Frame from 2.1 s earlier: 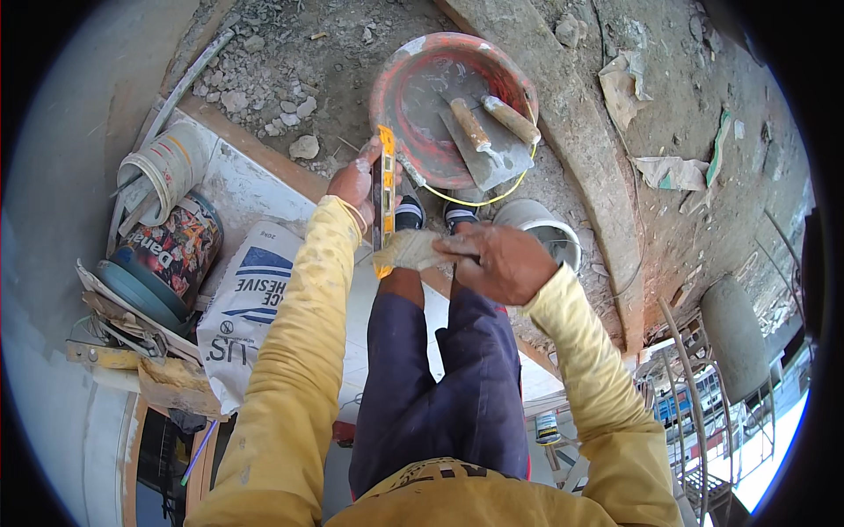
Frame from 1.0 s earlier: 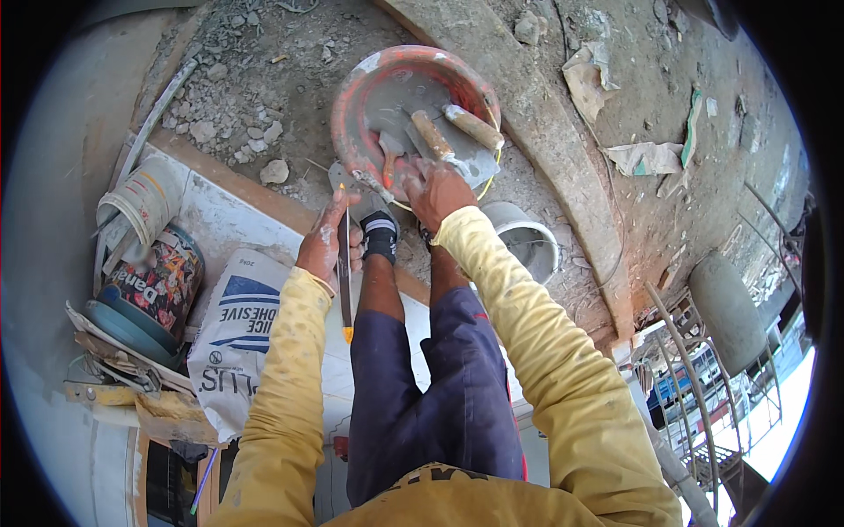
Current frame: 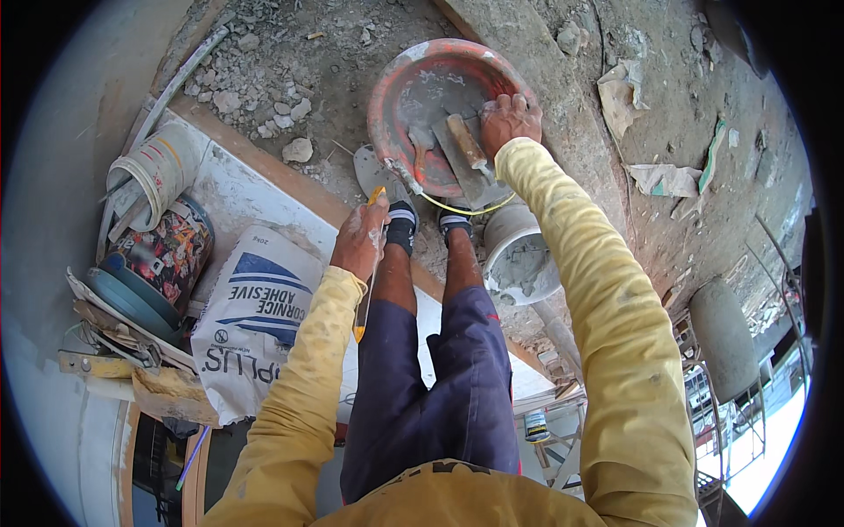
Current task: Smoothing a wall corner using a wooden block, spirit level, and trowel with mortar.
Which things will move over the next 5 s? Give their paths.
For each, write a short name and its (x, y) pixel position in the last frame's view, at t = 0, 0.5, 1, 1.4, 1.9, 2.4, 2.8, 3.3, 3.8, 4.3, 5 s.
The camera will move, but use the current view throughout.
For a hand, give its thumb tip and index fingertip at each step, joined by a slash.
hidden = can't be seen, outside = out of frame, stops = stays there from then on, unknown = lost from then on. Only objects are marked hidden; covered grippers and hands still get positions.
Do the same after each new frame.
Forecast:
yellow spirit level: (369, 263) (371, 270) (384, 241) (380, 235) (381, 235) (390, 236) (386, 234) (376, 238) stops
rounded masonry trowel: (491, 108) (486, 111) (462, 224) (438, 217) (438, 214) (443, 209) (442, 205) (428, 205) (427, 209) (428, 202) (432, 198)
left hand: (381, 197)/(383, 225) (369, 207)/(381, 229) (394, 197)/(378, 189) (386, 182)/(381, 177) (390, 181)/(383, 177) (387, 186)/(384, 177) (390, 189)/(389, 179) (382, 174)/(384, 181) (378, 170)/(383, 193) stops
right hand: (484, 116)/(498, 106) (495, 138)/(511, 121) (482, 279)/(492, 248) (451, 275)/(462, 244) (446, 267)/(457, 240) (441, 265)/(454, 234) (443, 261)/(455, 233) (435, 265)/(446, 236) (435, 266)/(446, 238) (435, 260)/(445, 232) (440, 254)/(446, 224)

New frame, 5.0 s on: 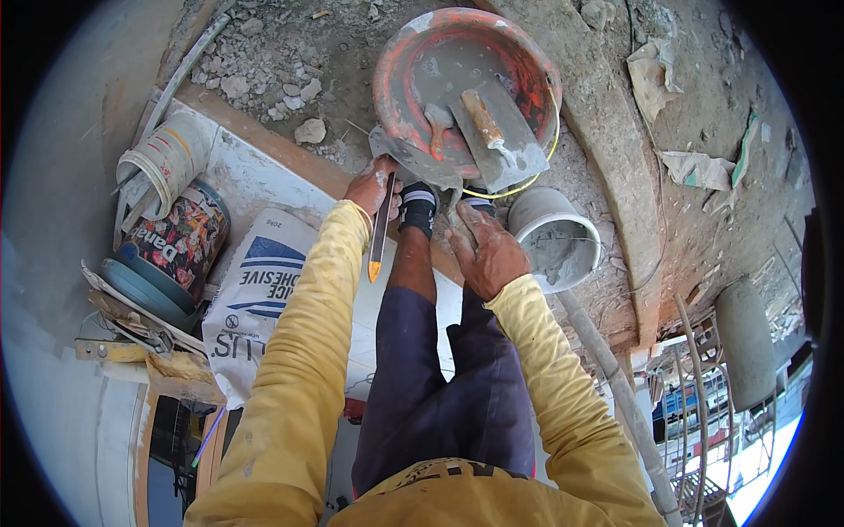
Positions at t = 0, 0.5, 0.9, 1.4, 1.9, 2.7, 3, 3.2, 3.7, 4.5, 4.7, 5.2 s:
yellow spirit level: (382, 220) (383, 212) (386, 215) (386, 224) (389, 231) (385, 215) (390, 210) (390, 209) (384, 201) (385, 211) (385, 208) (383, 204)
rounded masonry trowel: (443, 182) (457, 179) (445, 220) (450, 223) (460, 213) (437, 217) (461, 213) (445, 219) (442, 218) (441, 218) (438, 219) (430, 220)
left hand: (392, 155)/(393, 177) (397, 151)/(396, 171) (371, 150)/(390, 172) (379, 162)/(392, 168) (396, 178)/(392, 174) (366, 148)/(382, 144) (374, 148)/(386, 146) (370, 145)/(383, 140) (362, 141)/(376, 132) (356, 156)/(375, 148) (350, 157)/(366, 147) (322, 153)/(374, 138)
right hand: (454, 241)/(461, 209) (461, 238)/(469, 209) (462, 278)/(475, 248) (469, 288)/(482, 257) (464, 282)/(478, 251) (440, 288)/(458, 254) (453, 282)/(470, 253) (445, 289)/(463, 257) stops

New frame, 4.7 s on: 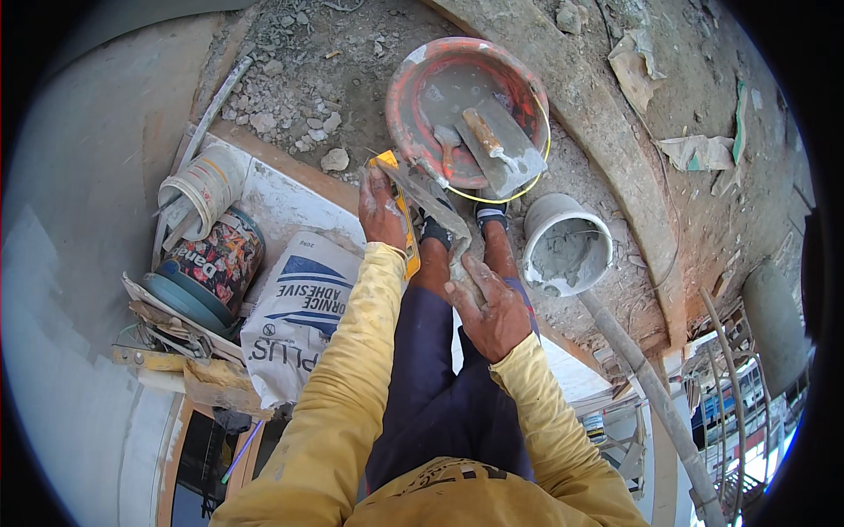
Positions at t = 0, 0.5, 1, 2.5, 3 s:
yellow spirit level: (405, 215) (403, 211) (399, 207) (383, 244) (382, 240)
rounded masonry trowel: (449, 217) (442, 218) (445, 221) (465, 234) (461, 234)
left hand: (371, 171)/(385, 165) (348, 169)/(391, 156) (353, 162)/(393, 146) (372, 189)/(405, 193) (373, 188)/(396, 190)

